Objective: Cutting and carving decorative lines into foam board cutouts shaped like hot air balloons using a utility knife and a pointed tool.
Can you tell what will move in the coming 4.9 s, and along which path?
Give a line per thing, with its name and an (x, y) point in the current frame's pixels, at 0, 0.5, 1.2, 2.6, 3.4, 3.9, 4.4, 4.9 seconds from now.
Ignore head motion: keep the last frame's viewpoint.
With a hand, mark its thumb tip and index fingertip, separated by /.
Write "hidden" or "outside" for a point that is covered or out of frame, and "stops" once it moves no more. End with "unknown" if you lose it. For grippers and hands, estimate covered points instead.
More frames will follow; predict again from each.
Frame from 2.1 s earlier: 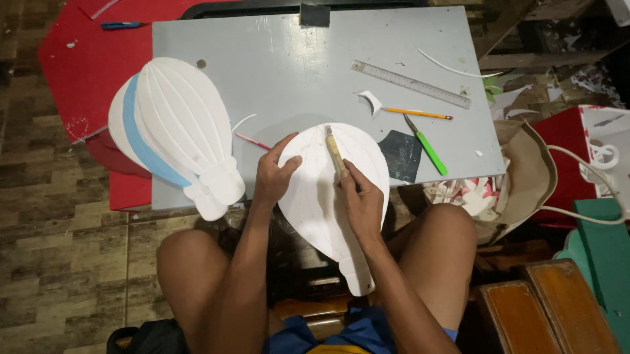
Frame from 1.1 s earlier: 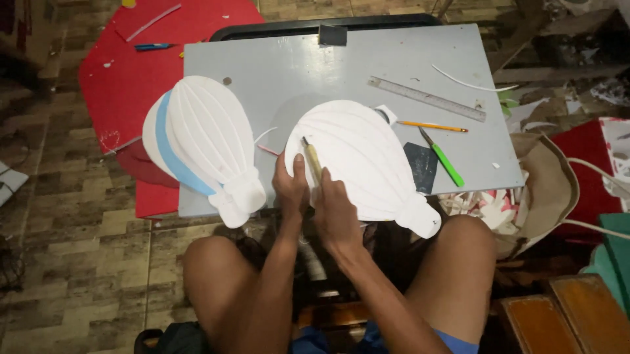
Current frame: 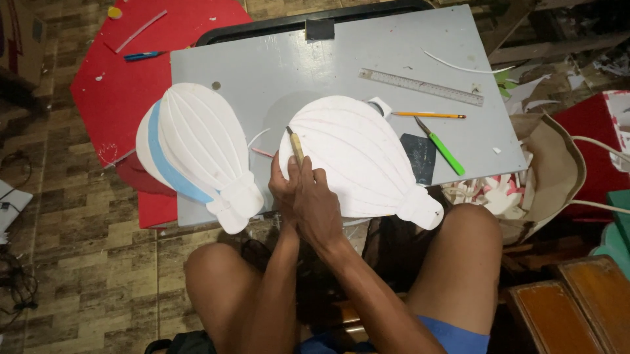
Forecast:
right hand: (295, 188)/(296, 154) (299, 186)/(298, 157) (300, 184)/(305, 158) (307, 187)/(311, 167) (300, 188)/(302, 161) (298, 185)/(300, 158) (299, 184)/(300, 161) (298, 183)/(297, 155)

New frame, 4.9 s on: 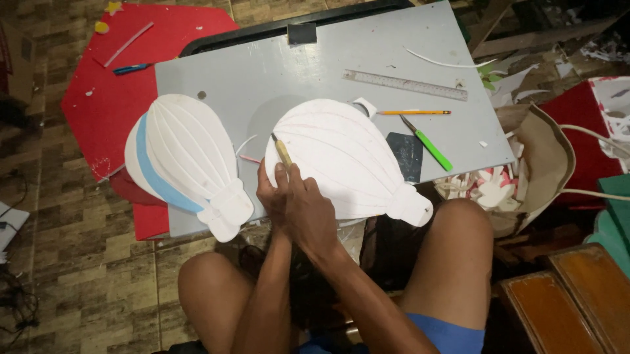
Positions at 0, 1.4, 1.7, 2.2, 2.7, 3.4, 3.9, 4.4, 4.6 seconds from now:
wooden-handled carving tool: (282, 152) (290, 160) (291, 161) (294, 164) (296, 167) (300, 172) (304, 174) (306, 177) (309, 178)
right hand: (285, 186)/(282, 159) (299, 201)/(300, 176) (301, 203)/(303, 177) (301, 209)/(305, 177) (304, 212)/(310, 179) (313, 213)/(311, 181) (316, 220)/(316, 184) (320, 217)/(316, 188) (325, 217)/(320, 187)

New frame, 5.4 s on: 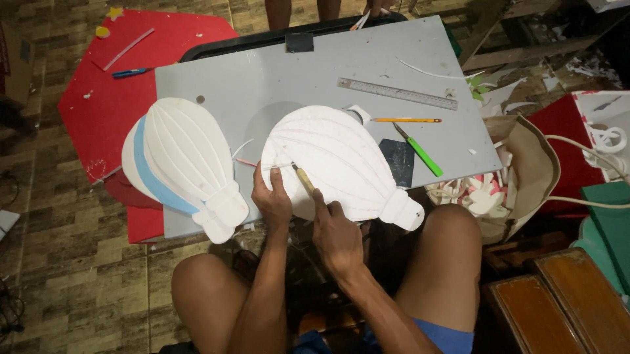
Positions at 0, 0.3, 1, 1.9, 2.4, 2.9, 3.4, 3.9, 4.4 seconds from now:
wooden-handled carving tool: (304, 180) (304, 180) (304, 180) (310, 184) (313, 185) (318, 188) (322, 191) (328, 194) (356, 185)
right hand: (320, 219)/(317, 190) (320, 218)/(316, 189) (318, 217)/(315, 188) (327, 219)/(322, 189) (326, 219)/(323, 192) (333, 221)/(328, 189) (339, 223)/(329, 199) (341, 224)/(339, 209) (342, 208)/(352, 210)

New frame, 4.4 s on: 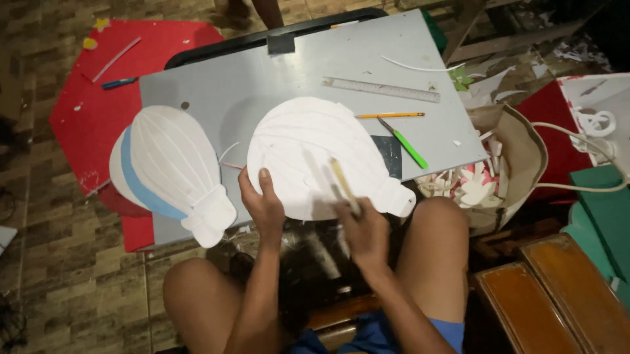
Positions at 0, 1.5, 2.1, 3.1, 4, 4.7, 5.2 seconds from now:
white foam balloon cutout: (319, 159) (319, 186) stops
wooden-handled carving tool: (344, 184) (378, 161) (369, 154) (336, 147) (335, 148) stops
left hand: (262, 169)/(257, 163) (301, 170)/(276, 151) (301, 173)/(288, 164) stops
right hand: (330, 207)/(341, 209) (363, 183)/(367, 169) (379, 169)/(379, 163) (353, 161)/(349, 152) (353, 166)/(348, 155) stops

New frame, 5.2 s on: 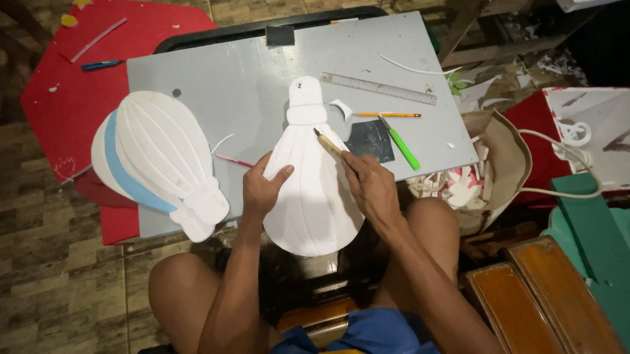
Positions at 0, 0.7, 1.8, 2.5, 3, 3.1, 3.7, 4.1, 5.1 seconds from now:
wooden-handled carving tool: (331, 147) (331, 152) (333, 164) (333, 171) (335, 179) (335, 179) (331, 147) (330, 145) (334, 159)
right hand: (346, 165)/(341, 153) (346, 173)/(343, 160) (348, 186)/(344, 172) (348, 192)/(344, 181) (347, 200)/(344, 185) (348, 201)/(345, 187) (344, 168)/(344, 156) (345, 163)/(344, 152) (347, 177)/(346, 166)

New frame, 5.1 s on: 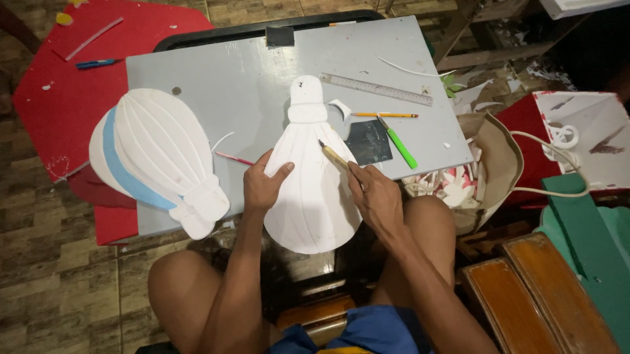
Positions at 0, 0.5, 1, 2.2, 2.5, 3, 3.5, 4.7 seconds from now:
wooden-handled carving tool: (336, 157) (336, 165) (338, 165) (336, 165) (336, 168) (337, 174) (338, 181) (339, 195)
right hand: (349, 175)/(348, 164) (351, 184)/(348, 172) (352, 184)/(349, 172) (350, 188)/(349, 175) (351, 185)/(353, 174) (351, 193)/(347, 181) (352, 202)/(350, 190) (353, 216)/(351, 202)

